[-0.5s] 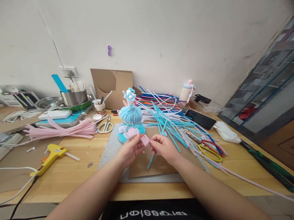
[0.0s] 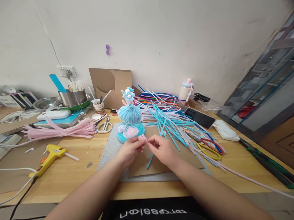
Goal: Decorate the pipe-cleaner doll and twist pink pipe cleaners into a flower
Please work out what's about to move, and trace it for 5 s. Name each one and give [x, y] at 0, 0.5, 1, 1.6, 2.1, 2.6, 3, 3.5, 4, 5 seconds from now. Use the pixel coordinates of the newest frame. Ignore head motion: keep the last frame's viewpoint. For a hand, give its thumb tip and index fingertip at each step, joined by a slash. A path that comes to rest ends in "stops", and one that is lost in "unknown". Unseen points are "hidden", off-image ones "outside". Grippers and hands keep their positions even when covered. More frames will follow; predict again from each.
folded pink pipe cleaner: [143, 139] [143, 141] [143, 141] [142, 140] [143, 141] [143, 142] [143, 146] stops

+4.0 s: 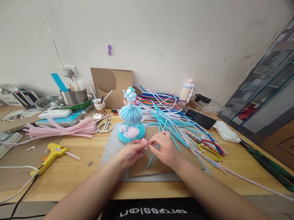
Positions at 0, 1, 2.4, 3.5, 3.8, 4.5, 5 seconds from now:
folded pink pipe cleaner: [145, 144] [145, 145] [149, 155] [149, 139] stops
left hand: [148, 142]/[147, 144] [148, 144]/[146, 146] [153, 157]/[150, 160] [148, 141]/[148, 143] [147, 142]/[146, 141] [145, 142]/[146, 143] [147, 142]/[146, 140]
right hand: [150, 144]/[151, 147] [149, 146]/[149, 149] [151, 156]/[153, 153] [153, 142]/[153, 144] stops

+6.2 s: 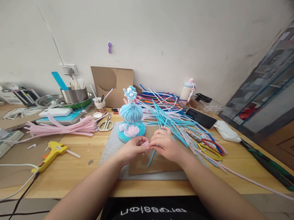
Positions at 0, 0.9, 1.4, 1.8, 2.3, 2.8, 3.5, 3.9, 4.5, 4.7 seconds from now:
folded pink pipe cleaner: [146, 145] [147, 148] [146, 149] [147, 150] [147, 151] [145, 144] [142, 138] [143, 138] [144, 140] [145, 142]
left hand: [152, 146]/[150, 144] [152, 148]/[147, 153] [152, 149]/[148, 155] [152, 150]/[148, 156] [152, 152]/[148, 156] [151, 146]/[145, 150] [147, 138]/[142, 142] [147, 138]/[143, 142] [148, 140]/[147, 141] [148, 140]/[147, 141]
right hand: [150, 146]/[150, 148] [153, 146]/[152, 149] [153, 148]/[152, 151] [153, 149]/[152, 151] [153, 150]/[152, 153] [152, 144]/[152, 146] [153, 140]/[150, 140] [151, 142]/[148, 142] stops

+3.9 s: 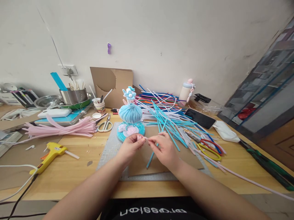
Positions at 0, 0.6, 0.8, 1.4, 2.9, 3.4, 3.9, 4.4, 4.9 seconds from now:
folded pink pipe cleaner: [142, 139] [143, 141] [144, 143] [145, 144] [146, 151] [144, 151] [148, 140] [148, 140] [145, 145]
right hand: [150, 142]/[147, 143] [150, 142]/[146, 142] [150, 143]/[145, 143] [146, 143]/[148, 145] [148, 147]/[147, 148] [147, 148]/[147, 150] [150, 138]/[149, 140] [151, 137]/[150, 139] [146, 143]/[146, 145]

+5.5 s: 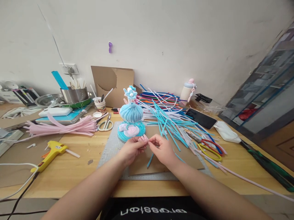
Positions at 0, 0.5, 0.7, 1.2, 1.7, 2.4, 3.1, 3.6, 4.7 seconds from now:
folded pink pipe cleaner: [144, 139] [143, 139] [143, 140] [143, 144] [143, 144] [143, 145] [143, 145] [143, 144] [146, 143]

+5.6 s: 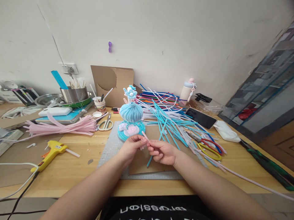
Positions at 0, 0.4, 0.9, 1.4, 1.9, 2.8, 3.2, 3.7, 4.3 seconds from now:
folded pink pipe cleaner: [146, 141] [145, 141] [144, 141] [144, 141] [145, 143] [145, 144] [146, 142] [145, 141] [149, 148]
left hand: [148, 140]/[146, 143] [147, 140]/[146, 143] [146, 137]/[145, 141] [147, 138]/[145, 141] [147, 139]/[145, 142] [148, 140]/[148, 141] [147, 138]/[147, 138] [148, 140]/[148, 143] [152, 147]/[149, 150]

